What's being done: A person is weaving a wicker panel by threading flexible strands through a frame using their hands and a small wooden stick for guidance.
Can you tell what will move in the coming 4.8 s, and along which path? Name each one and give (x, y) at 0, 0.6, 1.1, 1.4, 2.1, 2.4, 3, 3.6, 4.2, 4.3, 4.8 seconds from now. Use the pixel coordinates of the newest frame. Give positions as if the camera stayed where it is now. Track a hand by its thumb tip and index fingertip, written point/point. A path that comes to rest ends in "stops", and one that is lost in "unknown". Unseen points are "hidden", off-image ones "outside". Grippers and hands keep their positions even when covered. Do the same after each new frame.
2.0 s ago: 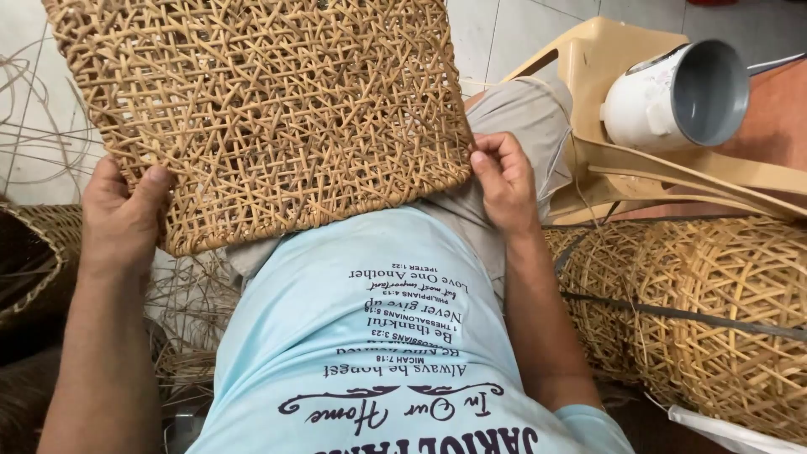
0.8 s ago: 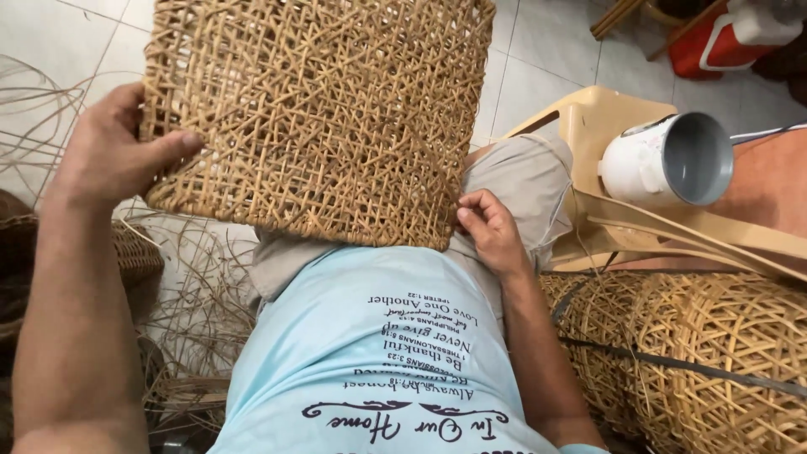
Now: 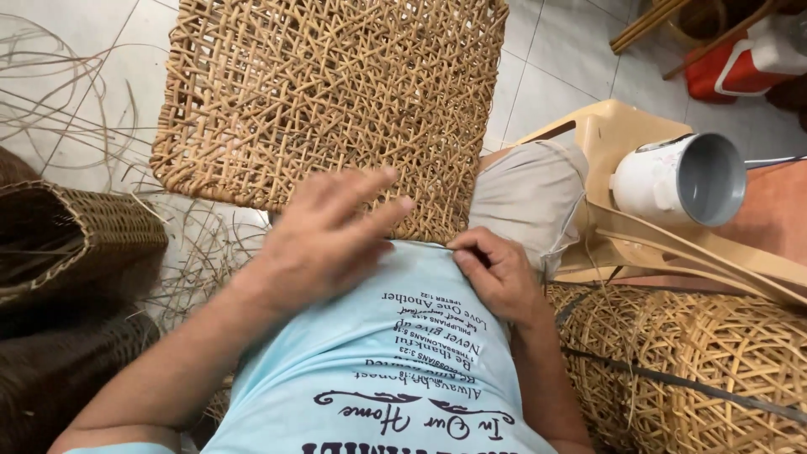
square woven wicker panel: (330, 82) (330, 82) (330, 82) (330, 82) (330, 82) (330, 82) (330, 82) (320, 83) (349, 64) (344, 59) (337, 78)
long thin rattan strand: (583, 221) (599, 241) (558, 123) (187, 155) (545, 154) (555, 137) (579, 223) (627, 184) (605, 196) (617, 176) (613, 171)
left hand: (389, 243)/(406, 199) (388, 167)/(388, 171) outside/(140, 6) (297, 153)/(310, 148) (351, 227)/(363, 219) (394, 223)/(399, 212) (375, 237)/(374, 230) (283, 244)/(276, 238) (203, 80)/(198, 46) (188, 56)/(172, 54) (174, 74)/(145, 78)
right hand: (459, 253)/(450, 248) (489, 229)/(482, 208) (551, 199)/(537, 197) unknown

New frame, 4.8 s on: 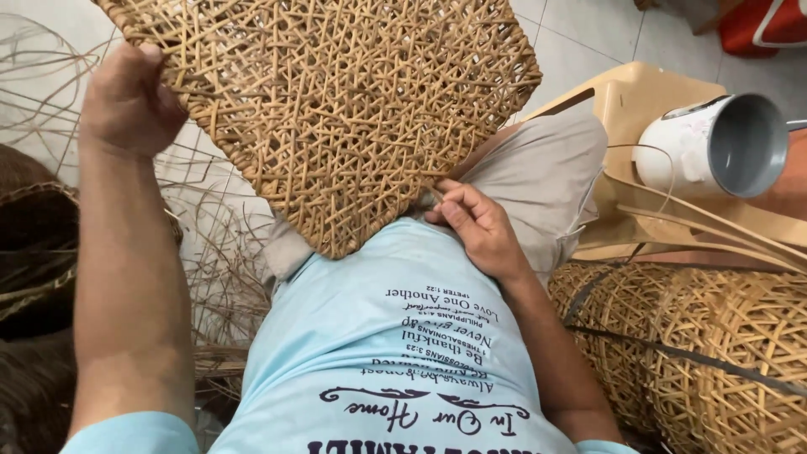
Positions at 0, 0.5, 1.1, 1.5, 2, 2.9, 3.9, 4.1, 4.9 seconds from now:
long thin rattan strand: (630, 146) (556, 236) (540, 232) (542, 219) (548, 221) (548, 216) (545, 212) stops
left hand: (158, 68)/(127, 75) (241, 173)/(234, 158) (370, 274)/(395, 265) (408, 304)/(408, 283) (401, 288)/(401, 280) (390, 295)/(378, 293) (399, 302)/(397, 269) (407, 299)/(402, 281) (414, 296)/(407, 280)
right hand: (444, 208)/(441, 214) (432, 223)/(429, 224) (414, 252)/(409, 255) (407, 272)/(404, 273) (412, 272)/(408, 275) (405, 306)/(407, 301) (400, 284)/(404, 283) (401, 283)/(405, 282) (405, 276)/(409, 281)

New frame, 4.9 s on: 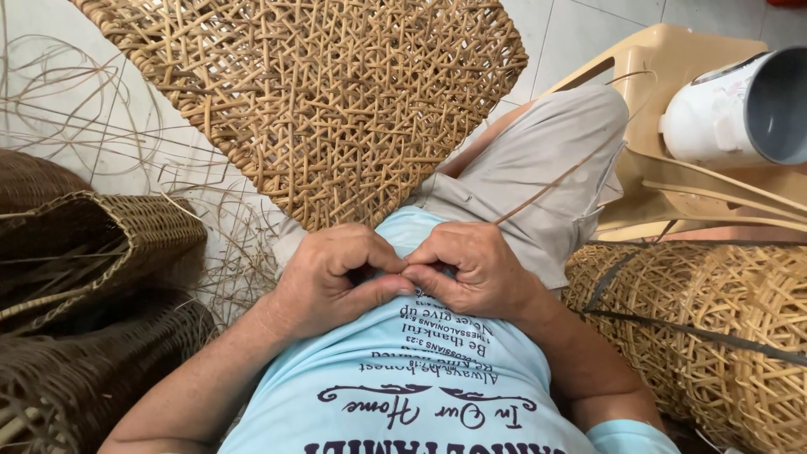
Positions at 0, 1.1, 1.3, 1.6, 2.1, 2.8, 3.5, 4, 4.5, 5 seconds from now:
long thin rattan strand: (540, 193) (470, 166) (463, 188) (527, 204) (509, 174) (535, 189) (520, 208) (539, 192) (526, 205) (535, 203)
left hand: (410, 287)/(404, 271) (389, 254)/(390, 244) (393, 256)/(389, 247) (368, 231)/(366, 221) (399, 248)/(409, 233) (445, 249)/(460, 188) (382, 239)/(388, 232) (303, 202)/(262, 163) (280, 170)/(272, 135) (298, 175)/(294, 147)
right hand: (400, 267)/(406, 272) (432, 225)/(406, 207) (432, 214)/(415, 217) (432, 215)/(417, 210) (461, 206)/(443, 236) (478, 206)/(455, 218) (424, 223)/(416, 221) (421, 184)/(416, 193) (408, 170)/(404, 170) (423, 174)/(414, 178)

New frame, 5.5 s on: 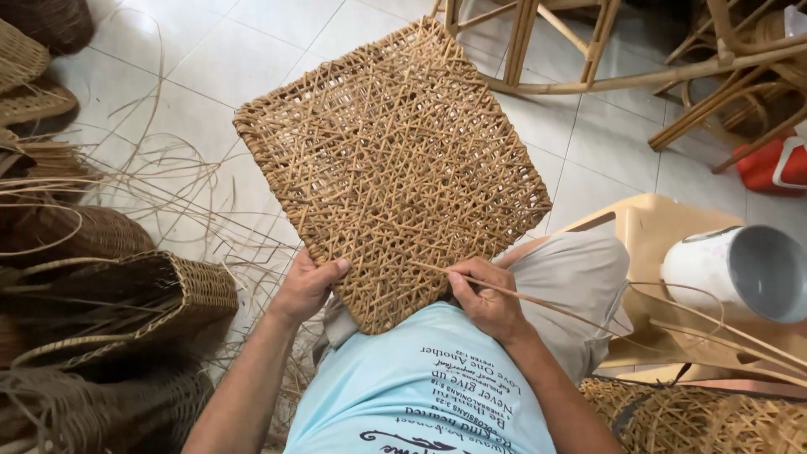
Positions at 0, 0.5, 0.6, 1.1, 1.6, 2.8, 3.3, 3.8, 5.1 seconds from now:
long thin rattan strand: (542, 303) (552, 302) (553, 303) (548, 298) (547, 298) (561, 292) (557, 287) (560, 283) (566, 289)
left hand: (331, 270)/(333, 250) (324, 265)/(324, 249) (326, 264)/(326, 247) (333, 261)/(331, 243) (336, 262)/(339, 246) (338, 276)/(333, 251) (342, 274)/(332, 246) (340, 281)/(328, 251) (361, 276)/(353, 251)
right hand: (451, 269)/(443, 273) (455, 266)/(448, 269) (455, 265)/(447, 268) (454, 268)/(447, 268) (453, 265)/(445, 266) (483, 267)/(472, 268) (486, 256)/(475, 256) (493, 252)/(483, 250) (503, 253)/(495, 250)

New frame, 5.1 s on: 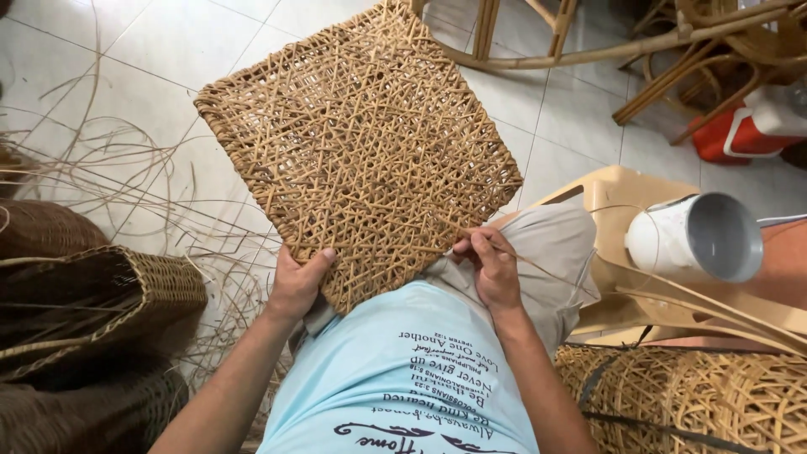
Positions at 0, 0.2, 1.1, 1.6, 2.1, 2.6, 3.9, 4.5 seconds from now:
square woven wicker panel: (358, 151) (358, 151) (374, 153) (372, 151) (369, 151) (374, 153) (356, 151) (352, 148)

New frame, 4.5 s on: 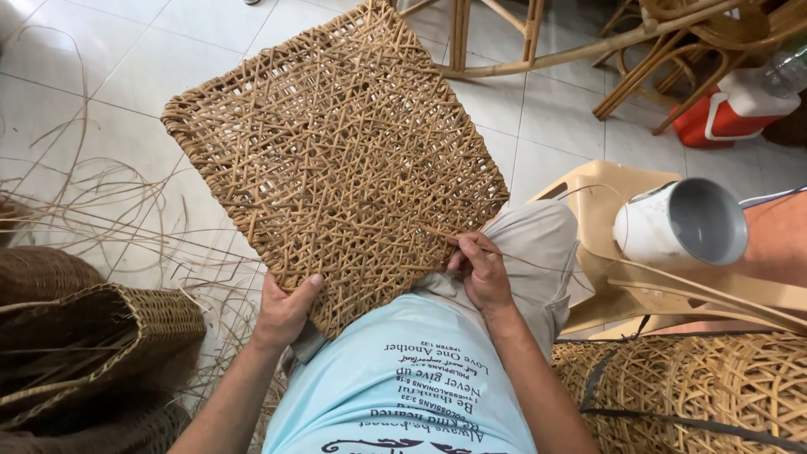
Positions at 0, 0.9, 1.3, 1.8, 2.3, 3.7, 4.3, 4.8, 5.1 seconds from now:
long thin rattan strand: (527, 261) (528, 263) (530, 262) (529, 262) (528, 264) (539, 282) (522, 313) stops
left hand: (316, 287)/(311, 264) (323, 277)/(318, 253) (322, 268)/(317, 243) (325, 279)/(320, 256) (305, 290)/(298, 265) (283, 268)/(249, 226) (374, 324)/(387, 307) (371, 336)/(382, 318) (383, 348)/(394, 328)
right hand: (462, 239)/(451, 237) (464, 241)/(453, 240) (467, 239)/(454, 237) (460, 241)/(450, 239) (462, 241)/(453, 242) (458, 257)/(452, 255) (419, 311)/(407, 310) (425, 319)/(414, 318) (422, 320)/(411, 319)

